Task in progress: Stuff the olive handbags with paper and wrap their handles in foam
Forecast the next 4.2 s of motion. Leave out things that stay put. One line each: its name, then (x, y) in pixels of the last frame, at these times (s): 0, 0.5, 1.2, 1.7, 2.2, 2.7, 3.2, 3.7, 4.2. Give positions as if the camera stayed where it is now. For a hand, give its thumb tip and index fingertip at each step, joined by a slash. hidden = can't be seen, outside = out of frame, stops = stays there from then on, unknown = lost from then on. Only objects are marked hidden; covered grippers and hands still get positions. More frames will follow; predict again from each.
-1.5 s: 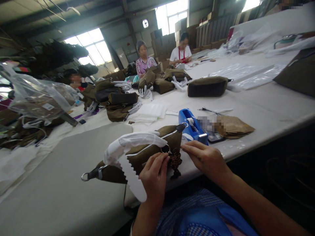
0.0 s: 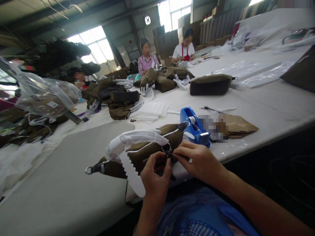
left hand: (168, 160)/(166, 156) (166, 161)/(169, 156) (163, 153)/(164, 154) (152, 152)/(155, 153) (158, 151)/(159, 154) (164, 152)/(164, 153) (171, 154)/(169, 153) (173, 154)/(175, 153) (172, 155)/(174, 155)
right hand: (176, 154)/(173, 158) (171, 155)/(168, 152) (176, 155)/(171, 149) (192, 150)/(187, 142) (187, 144)/(185, 134) (183, 136)/(183, 133) (188, 140)/(186, 136) (178, 150)/(178, 148) (177, 152)/(176, 154)

